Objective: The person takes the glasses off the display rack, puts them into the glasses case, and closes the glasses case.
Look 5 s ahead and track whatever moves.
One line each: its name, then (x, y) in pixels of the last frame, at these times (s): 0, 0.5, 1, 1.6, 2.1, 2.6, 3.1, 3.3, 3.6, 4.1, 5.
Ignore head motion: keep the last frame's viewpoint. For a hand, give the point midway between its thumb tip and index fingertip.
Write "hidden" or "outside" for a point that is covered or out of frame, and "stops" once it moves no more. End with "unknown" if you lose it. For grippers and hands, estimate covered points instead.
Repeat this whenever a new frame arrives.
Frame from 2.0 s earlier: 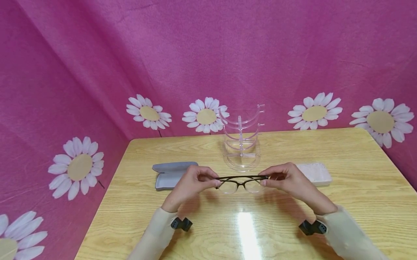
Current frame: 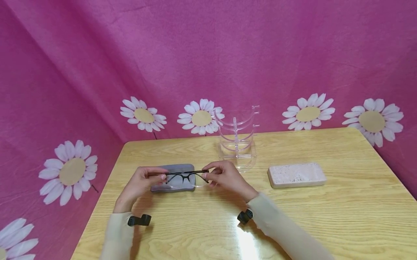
black-framed glasses: (186, 178) (177, 179) (173, 180) stops
left hand: (171, 173) (163, 173) (159, 173) (160, 176) (159, 176) (156, 174) (155, 168) (156, 169) (161, 172) (162, 173) (157, 168)
right hand: (205, 172) (196, 173) (193, 174) (194, 175) (196, 174) (197, 173) (199, 167) (197, 168) (196, 169) (196, 170) (196, 166)

